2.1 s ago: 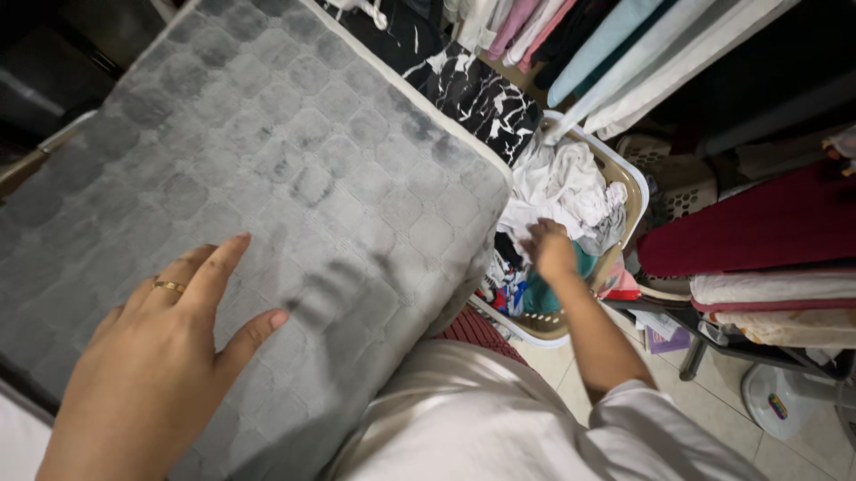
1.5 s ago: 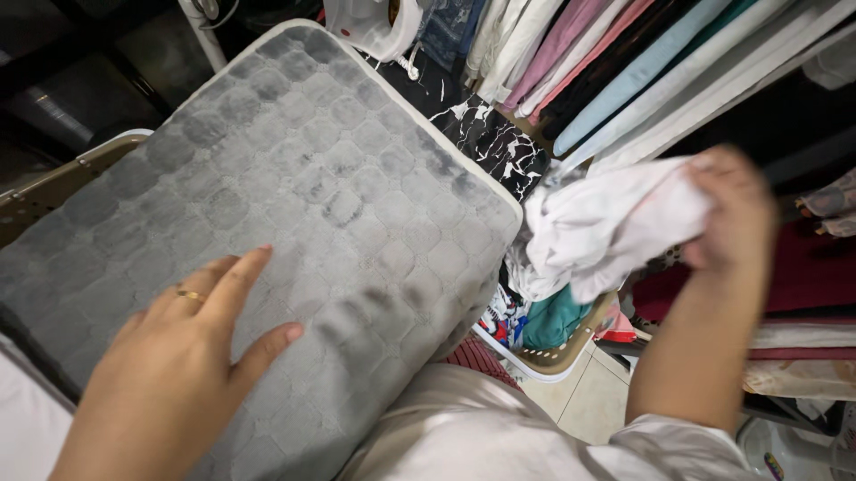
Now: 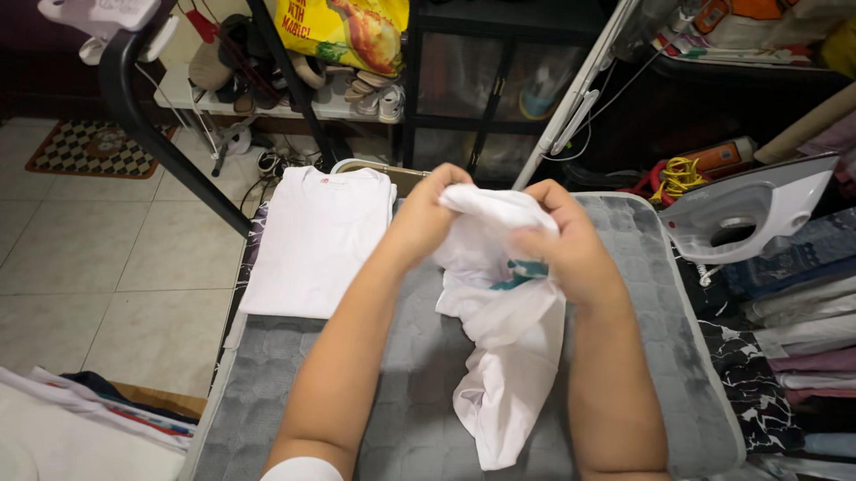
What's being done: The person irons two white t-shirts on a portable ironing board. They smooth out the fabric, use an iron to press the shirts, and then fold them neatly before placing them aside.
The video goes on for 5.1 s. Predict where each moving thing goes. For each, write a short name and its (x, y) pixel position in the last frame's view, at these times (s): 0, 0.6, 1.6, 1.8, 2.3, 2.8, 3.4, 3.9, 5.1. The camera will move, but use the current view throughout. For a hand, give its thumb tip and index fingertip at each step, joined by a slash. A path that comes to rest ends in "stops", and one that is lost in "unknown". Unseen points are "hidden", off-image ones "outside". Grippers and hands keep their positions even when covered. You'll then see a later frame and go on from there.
white t-shirt with teal and red print: (503, 301) (500, 294) (502, 283) (579, 246) (508, 252) (498, 252) (509, 251) (506, 256) (543, 221)
left hand: (469, 200)/(471, 188) (496, 231)/(486, 198) (508, 262)/(507, 214) (454, 208)/(456, 180) (486, 206)/(479, 190) (458, 183)/(453, 155) (485, 219)/(520, 209) (497, 222)/(522, 209) (387, 140)/(381, 120)
right hand: (515, 242)/(517, 212) (522, 232)/(527, 200) (587, 188)/(597, 174) (785, 214)/(778, 195) (521, 262)/(546, 195) (505, 247)/(507, 211) (546, 178)/(530, 182) (584, 175)/(573, 186) (784, 161)/(766, 180)

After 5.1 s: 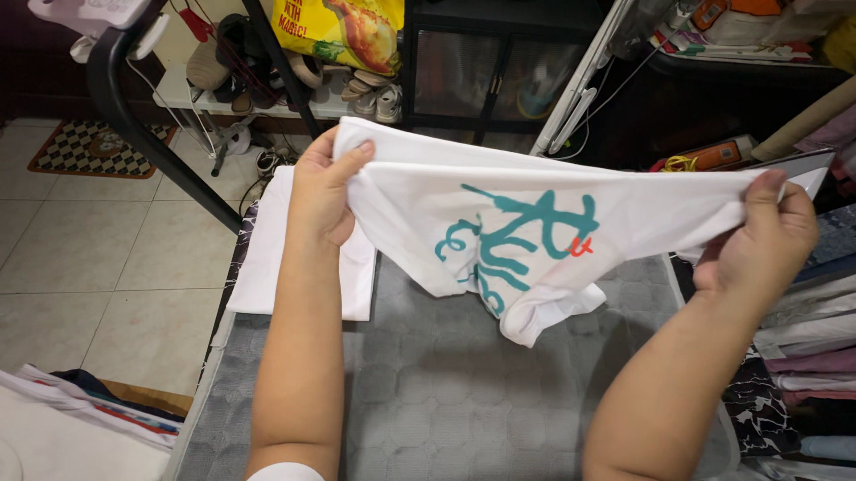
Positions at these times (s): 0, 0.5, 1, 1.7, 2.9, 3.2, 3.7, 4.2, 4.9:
white t-shirt with teal and red print: (528, 227) (513, 285) (591, 238) (521, 237) (482, 295) (484, 276) (521, 190) (513, 201) (486, 341)
left hand: (371, 147)/(365, 127) (511, 235)/(524, 197) (458, 248)/(460, 229) outside/(668, 466) (332, 235)/(317, 236) (319, 193)/(313, 184) (365, 58)/(365, 52) (298, 188)/(288, 150) (316, 468)/(312, 441)
right hand: (765, 167)/(748, 186) (539, 226)/(547, 198) (783, 170)/(820, 146) (724, 122)/(739, 117) (596, 444)/(611, 399) (721, 408)/(752, 392) (721, 204)/(736, 174) unknown

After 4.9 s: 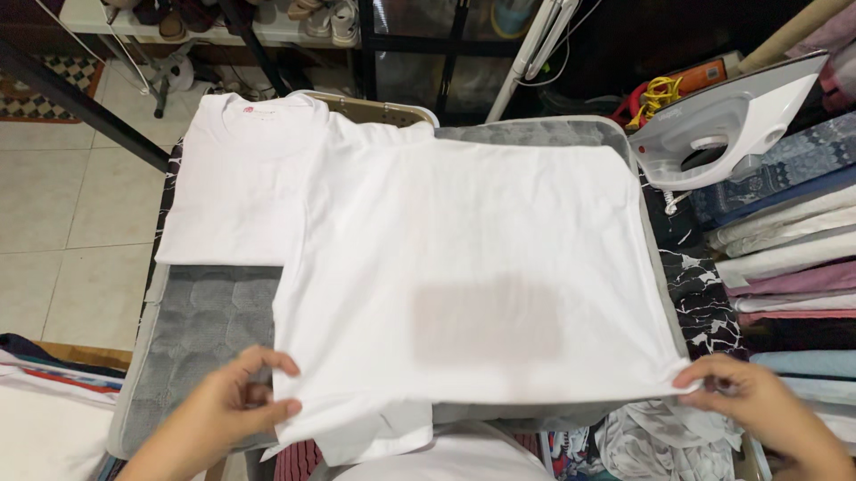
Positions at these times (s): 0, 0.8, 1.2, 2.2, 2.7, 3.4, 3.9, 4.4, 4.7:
gray and white clothes iron: (718, 131) (718, 131) (718, 131) (707, 122) (597, 202) (631, 156) (509, 130) (578, 160) (427, 160)
left hand: (298, 403)/(294, 378) (331, 162)/(308, 162) (324, 153)/(311, 155) (319, 169)/(318, 163) (332, 182)/(332, 166) (334, 178)/(333, 162) (329, 174)/(330, 160) (335, 189)/(334, 156) (337, 190)/(332, 148)
right hand: (683, 397)/(682, 384) (603, 176)/(628, 175) (614, 172)/(639, 172) (722, 149)/(774, 145) (594, 210)/(627, 211) (633, 179)/(665, 177) (502, 148)/(526, 125) (608, 185)/(633, 166) (418, 165)/(442, 147)

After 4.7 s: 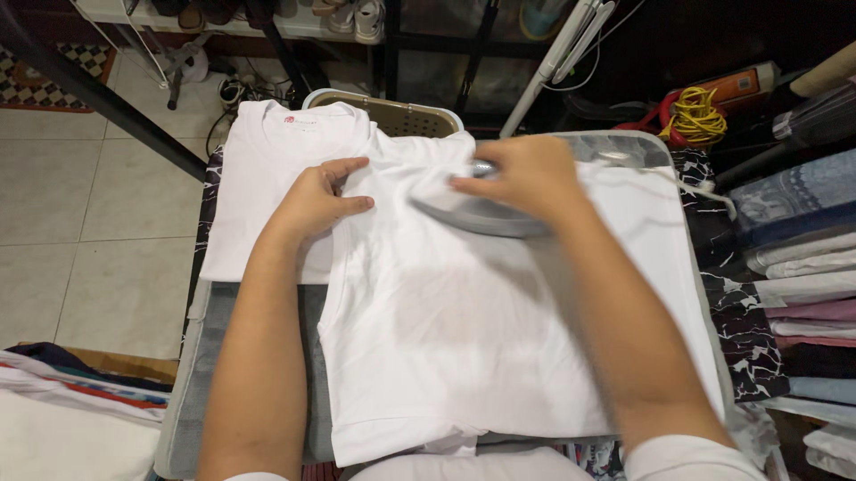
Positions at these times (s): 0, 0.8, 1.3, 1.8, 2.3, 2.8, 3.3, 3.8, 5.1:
gray and white clothes iron: (492, 203) (684, 262) (447, 257) (715, 321) (440, 315) (642, 366) (563, 381) (466, 385) (451, 328)
left hand: (372, 208)/(367, 163) (367, 206)/(363, 168) (369, 205)/(366, 166) (364, 208)/(360, 165) (326, 282)/(302, 252) (336, 366)/(315, 334) (334, 404)/(336, 350) (334, 409)/(340, 336) (344, 257)/(328, 232)
right hand: (459, 188)/(482, 167) (665, 240)/(688, 228) (412, 253)/(438, 227) (695, 303)/(721, 289) (410, 321)/(442, 294) (651, 366)/(650, 337) (552, 385)/(567, 355) (446, 386)/(476, 362) (410, 310)/(462, 301)

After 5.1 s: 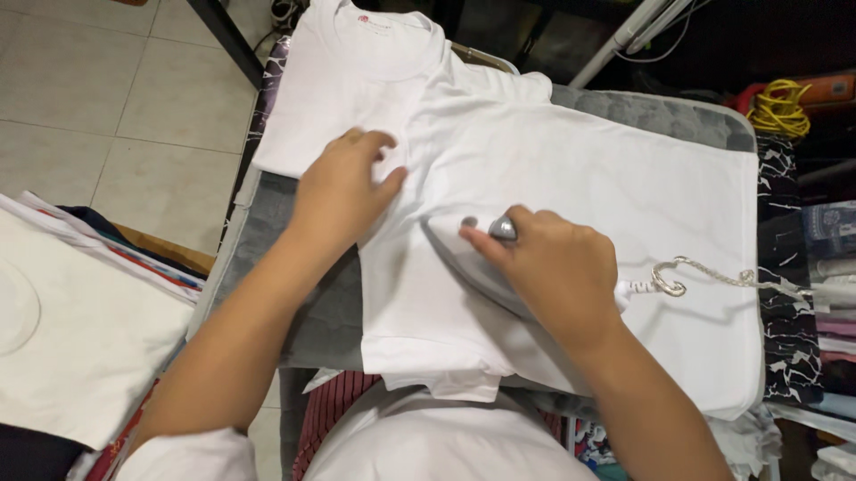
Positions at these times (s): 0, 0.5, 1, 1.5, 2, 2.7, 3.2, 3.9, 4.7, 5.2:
gray and white clothes iron: (502, 261) (509, 183) (513, 151) (621, 269) (576, 140) (703, 171) (558, 183) (638, 264) outside outside
left hand: (402, 175)/(390, 146) (425, 131)/(410, 125) (430, 137)/(410, 123) (424, 133)/(408, 133) (419, 135)/(405, 133) (426, 129)/(401, 134) (419, 120)/(398, 126) (419, 119)/(396, 126) (416, 115)/(391, 115) (393, 254)/(424, 218)
right hand: (464, 233)/(516, 237) (480, 136)/(529, 155) (485, 109)/(532, 132) (594, 257)/(633, 259) (546, 105)/(591, 108) (673, 146)/(722, 130) (519, 157)/(558, 157) (587, 257)/(615, 238) (776, 383)/(813, 381) outside

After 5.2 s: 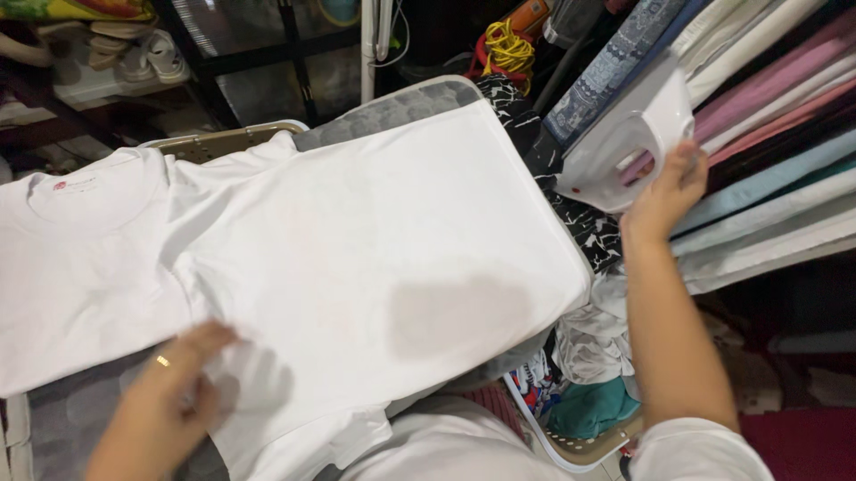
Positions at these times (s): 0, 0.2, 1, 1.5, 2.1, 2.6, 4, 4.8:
white t-shirt with teal and red print: (368, 267) (368, 267) (374, 273) (360, 226) (362, 236) (359, 240) (352, 249) (334, 255)
gray and white clothes iron: (631, 147) (628, 156) (564, 185) stops
left hand: (220, 385)/(229, 334) (236, 454)/(283, 408) (280, 460)/(290, 433) (216, 331)/(191, 288) (209, 390)/(186, 345) (379, 365)/(340, 306) (329, 373)/(263, 327) (264, 374)/(240, 343)
right hand: (686, 148)/(673, 144) (678, 178)/(668, 160) (600, 306)/(589, 291) (535, 219)/(541, 179) (549, 247)/(544, 207) (384, 337)/(368, 285) (304, 269)/(296, 263) (300, 331)/(294, 319)

